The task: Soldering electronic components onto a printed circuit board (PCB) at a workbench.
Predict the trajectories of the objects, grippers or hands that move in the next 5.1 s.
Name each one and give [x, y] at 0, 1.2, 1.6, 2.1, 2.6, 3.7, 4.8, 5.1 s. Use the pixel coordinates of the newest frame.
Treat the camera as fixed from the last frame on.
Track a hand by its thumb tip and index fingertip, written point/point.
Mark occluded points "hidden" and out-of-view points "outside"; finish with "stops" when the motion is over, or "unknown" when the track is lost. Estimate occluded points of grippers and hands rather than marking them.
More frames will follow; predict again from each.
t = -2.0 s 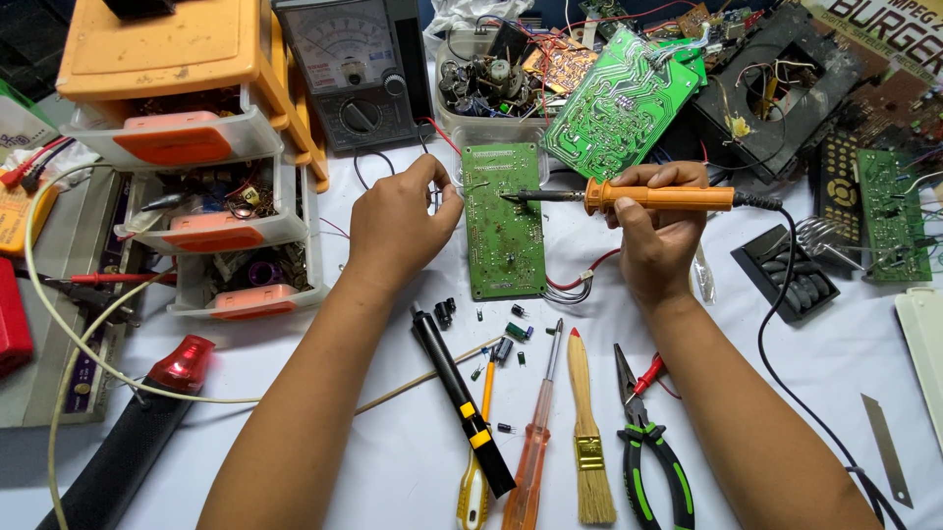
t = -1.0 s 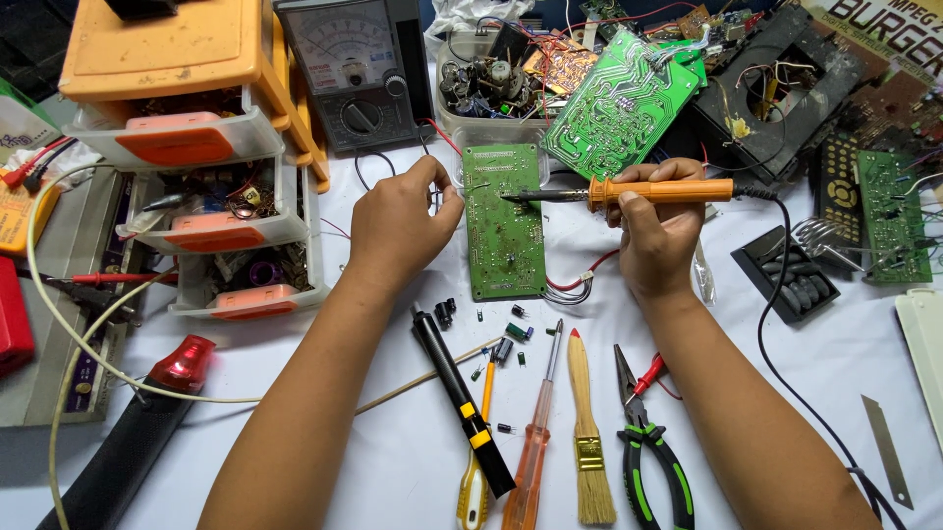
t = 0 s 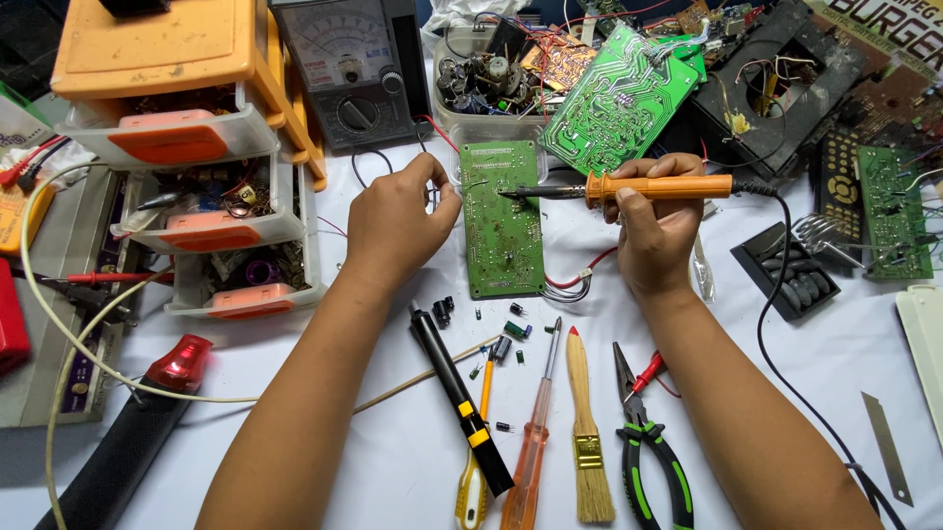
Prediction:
left hand: [441, 190]/[442, 188] [438, 190]/[440, 187] [439, 189]/[440, 186] [441, 190]/[441, 189] [440, 191]/[441, 188] [439, 189]/[440, 186] [457, 200]/[456, 198] [457, 199]/[456, 195]

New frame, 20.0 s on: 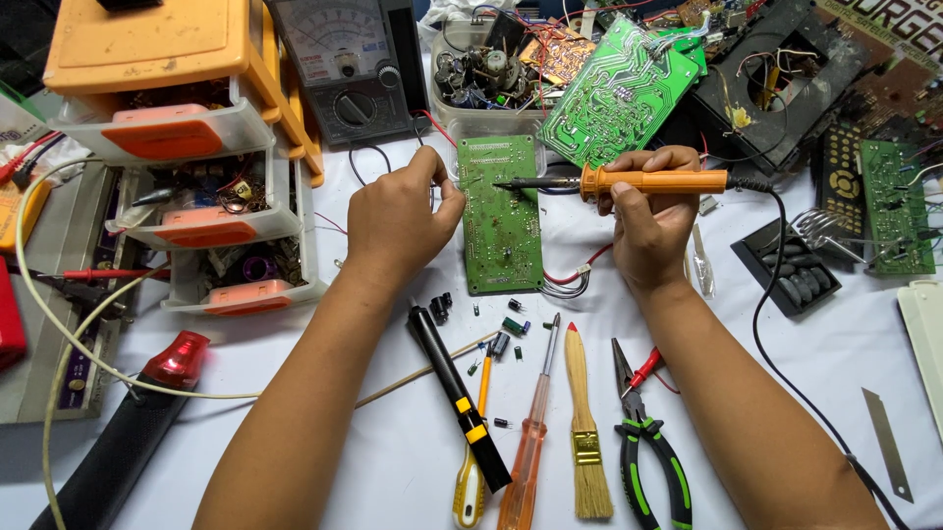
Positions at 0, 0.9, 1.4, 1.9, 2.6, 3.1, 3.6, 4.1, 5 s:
orange soldering iron: [629, 181] [630, 183] [628, 180] [632, 180] [650, 182] [666, 168] [660, 205] [645, 216] [638, 219]
right hand: [618, 180]/[655, 169] [618, 180]/[655, 168] [620, 176]/[655, 167] [623, 178]/[658, 167] [639, 182]/[675, 171] [667, 158]/[693, 158] [655, 196]/[665, 192] [636, 211]/[646, 203] [626, 214]/[641, 207]

